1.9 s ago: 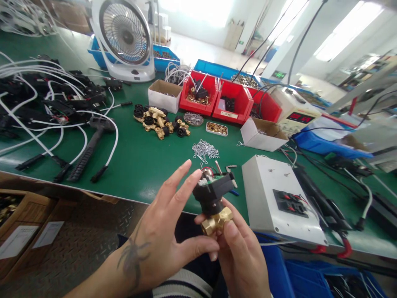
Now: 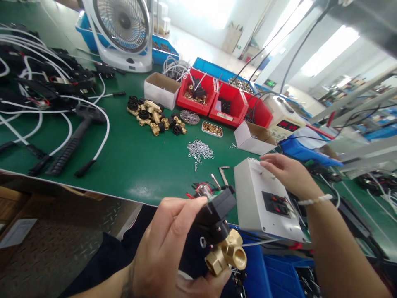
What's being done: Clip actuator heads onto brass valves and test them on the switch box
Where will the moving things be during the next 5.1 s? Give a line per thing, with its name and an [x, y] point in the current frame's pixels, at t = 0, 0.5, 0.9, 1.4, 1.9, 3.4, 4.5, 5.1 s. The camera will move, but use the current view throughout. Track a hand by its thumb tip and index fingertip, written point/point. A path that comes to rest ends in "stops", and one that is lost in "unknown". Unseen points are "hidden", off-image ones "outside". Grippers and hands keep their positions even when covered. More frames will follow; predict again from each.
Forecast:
black actuator head with white cable: [216, 205] [221, 210] [215, 217] [196, 190] [134, 152] [153, 167] stops
brass valve with black collar: [225, 250] [232, 258] [224, 260] [205, 223] [198, 229] [176, 220] [185, 231] [185, 238]
L-shaped metal socket wrench: [223, 175] [223, 175] [223, 175] [223, 175] [223, 175] [222, 170] hidden [228, 197]
left hand: [211, 245]/[202, 199] [217, 249]/[207, 205] [211, 253]/[198, 205] [192, 225]/[177, 185] [125, 149]/[130, 130] [188, 230]/[187, 206] [204, 260]/[198, 211] [203, 273]/[201, 215]
right hand: [255, 161]/[258, 163] [280, 199]/[231, 187] [314, 246]/[231, 199] [215, 237]/[200, 195] [201, 237]/[190, 210] [223, 175]/[224, 166] unknown

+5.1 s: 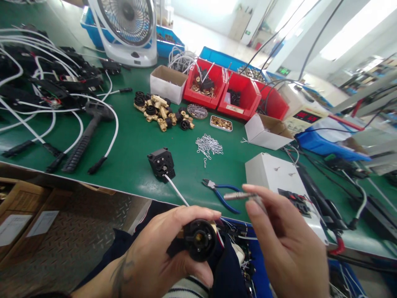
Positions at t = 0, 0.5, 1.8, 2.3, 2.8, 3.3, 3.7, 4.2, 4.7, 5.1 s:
brass valve with black collar: [199, 238] [202, 240] [221, 241] [223, 249] [203, 215] [227, 235] [237, 248] [251, 262] [252, 267] [236, 260]
L-shaped metal socket wrench: [244, 196] [231, 167] stops
left hand: [220, 276]/[216, 215] [216, 264]/[215, 217] [235, 285]/[232, 218] [239, 291]/[230, 226] [190, 185]/[213, 191] [203, 204]/[226, 198] [218, 228]/[246, 224] [234, 244]/[262, 239] [236, 251]/[262, 240] [250, 286]/[249, 238]
right hand: [247, 202]/[241, 189] [231, 194]/[227, 187] [229, 229]/[226, 215] [238, 235]/[214, 208] [206, 230]/[200, 204] [248, 226]/[210, 209] [261, 236]/[214, 224] [271, 242]/[219, 230] [252, 240]/[232, 256] [257, 264]/[230, 228]

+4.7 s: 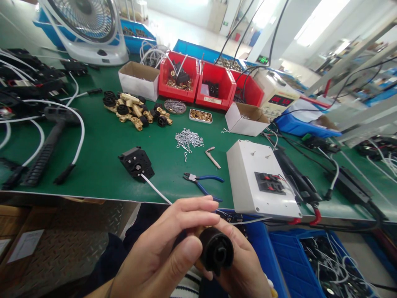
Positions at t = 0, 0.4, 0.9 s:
brass valve with black collar: [215, 248] [201, 244] [213, 231]
left hand: [197, 236]/[222, 221] [216, 267]/[215, 221] [225, 244]/[223, 219]
right hand: [216, 222]/[196, 241] [218, 244]/[197, 215] [319, 225]/[309, 214]

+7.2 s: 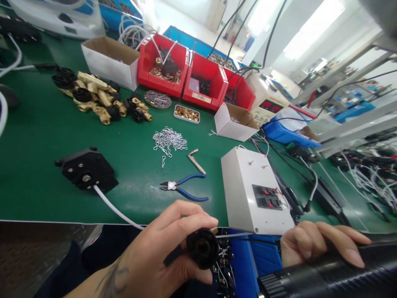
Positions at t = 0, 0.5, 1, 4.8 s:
brass valve with black collar: [202, 247] [186, 229] [176, 222] [118, 287]
black electric screwdriver: hidden [340, 272] [289, 198] [299, 232]
left hand: [209, 261]/[215, 223] [179, 223]/[188, 202] [181, 221]/[179, 199] outside/[144, 258]

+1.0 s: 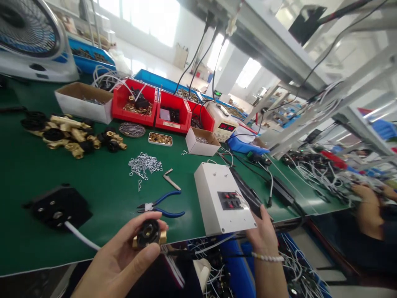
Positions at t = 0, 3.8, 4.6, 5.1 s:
brass valve with black collar: [150, 236] [95, 290] [84, 272] [86, 286]
black electric screwdriver: [249, 197] [202, 209] stops
left hand: [152, 232]/[153, 216] outside/[117, 259] [109, 288]/[106, 245] outside/[106, 255]

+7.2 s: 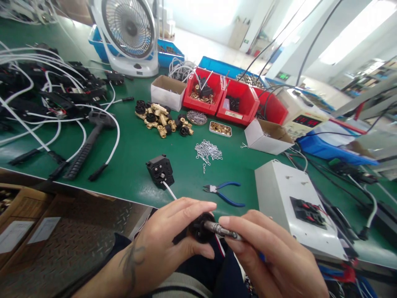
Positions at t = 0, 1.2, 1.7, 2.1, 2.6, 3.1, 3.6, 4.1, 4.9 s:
black actuator head with white cable: [160, 171] [160, 171] [160, 171] [161, 171] [178, 175] [196, 190] [201, 194] [210, 187] [198, 187]
brass valve with black collar: [203, 228] [199, 223] [200, 212] [219, 224] [201, 218] [201, 233] [206, 229] [214, 221] [204, 215]
L-shaped metal socket wrench: [225, 233] [253, 177] [238, 172] stops
left hand: [215, 248]/[217, 208] [218, 243]/[213, 210] [200, 214]/[205, 189] [158, 165]/[147, 156] [182, 174]/[176, 159] [184, 193]/[196, 167] [190, 202]/[203, 173] [207, 230]/[202, 178] [200, 218]/[194, 184]
right hand: [230, 237]/[219, 227] [248, 184]/[243, 173] [196, 243]/[202, 196] [206, 234]/[216, 218] [203, 231]/[198, 207] [213, 234]/[194, 210] [212, 238]/[203, 208] [234, 224]/[216, 202] [278, 168]/[280, 164]

